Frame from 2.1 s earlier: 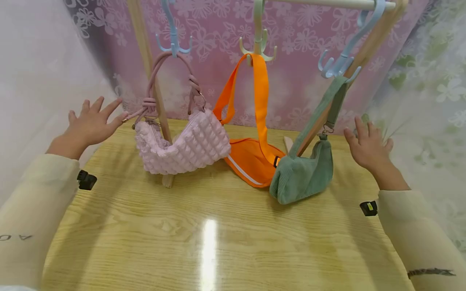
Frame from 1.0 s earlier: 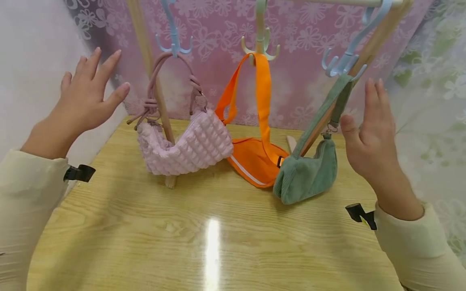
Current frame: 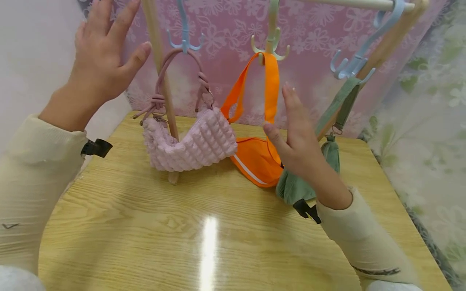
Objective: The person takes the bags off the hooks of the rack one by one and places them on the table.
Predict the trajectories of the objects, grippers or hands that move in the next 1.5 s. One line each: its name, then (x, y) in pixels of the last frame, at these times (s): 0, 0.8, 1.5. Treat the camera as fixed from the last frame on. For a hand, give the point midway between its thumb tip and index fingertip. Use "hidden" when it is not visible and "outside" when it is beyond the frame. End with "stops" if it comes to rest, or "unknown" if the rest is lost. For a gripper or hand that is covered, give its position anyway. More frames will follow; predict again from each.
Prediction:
left hand: (148, 25) (155, 1) outside
right hand: (278, 105) (234, 91) (225, 76)

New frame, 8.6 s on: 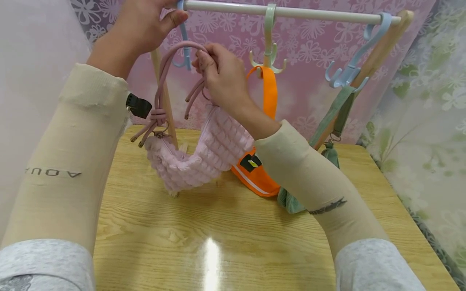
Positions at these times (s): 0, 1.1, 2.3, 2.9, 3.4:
pink quilted handbag: (202, 162) (217, 169) (227, 188) (224, 211) (226, 203)
right hand: (202, 57) (226, 61) (247, 96) (245, 115) (249, 116)

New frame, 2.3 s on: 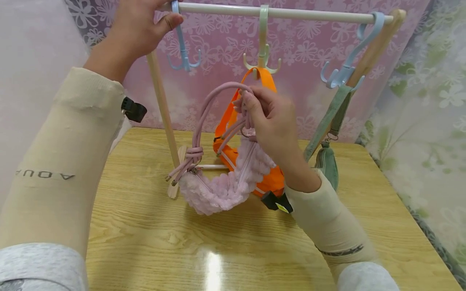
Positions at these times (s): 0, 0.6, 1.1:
pink quilted handbag: (226, 189) (223, 212) (225, 204)
right hand: (244, 97) (243, 116) (247, 117)

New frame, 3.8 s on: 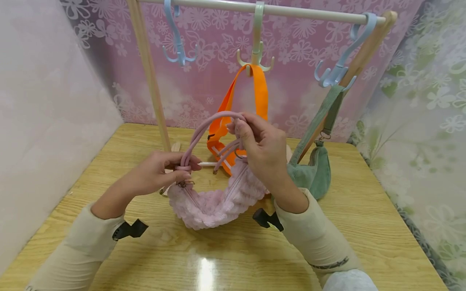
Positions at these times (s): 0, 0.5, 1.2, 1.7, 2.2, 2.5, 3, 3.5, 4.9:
pink quilted handbag: (217, 204) (209, 204) (184, 216) (171, 220) (176, 216) (180, 212) (179, 203) (180, 195) (180, 192)
left hand: (200, 172) (183, 167) (149, 176) (135, 176) (143, 168) (149, 165) (157, 160) (158, 164) (156, 145)
right hand: (239, 122) (238, 126) (211, 140) (194, 144) (194, 142) (196, 142) (198, 142) (199, 143) (192, 150)

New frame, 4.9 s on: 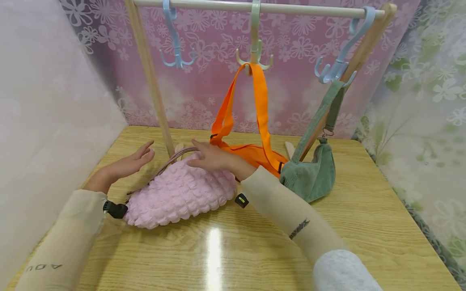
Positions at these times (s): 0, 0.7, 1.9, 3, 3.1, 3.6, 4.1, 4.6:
left hand: (159, 146) (144, 121) (140, 91) (182, 45) (187, 37) (211, 9) outside (262, 0)
right hand: (194, 150) (191, 148) (226, 152) (254, 126) (256, 121) (264, 96) (262, 75) (261, 79)

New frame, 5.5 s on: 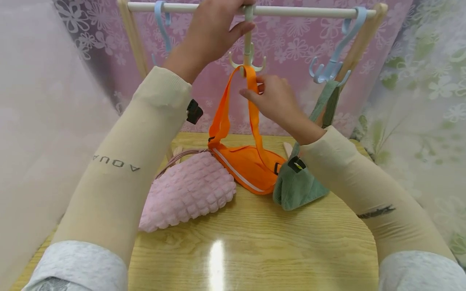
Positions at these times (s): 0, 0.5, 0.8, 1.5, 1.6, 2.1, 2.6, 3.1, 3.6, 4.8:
left hand: (261, 17) (262, 18) (263, 19) (263, 17) (263, 17) (262, 17) (262, 15) (262, 17) (264, 14) (267, 57)
right hand: (247, 87) (250, 89) (250, 85) (256, 83) (257, 80) (256, 70) (263, 66) (267, 79) (271, 97) (277, 121)

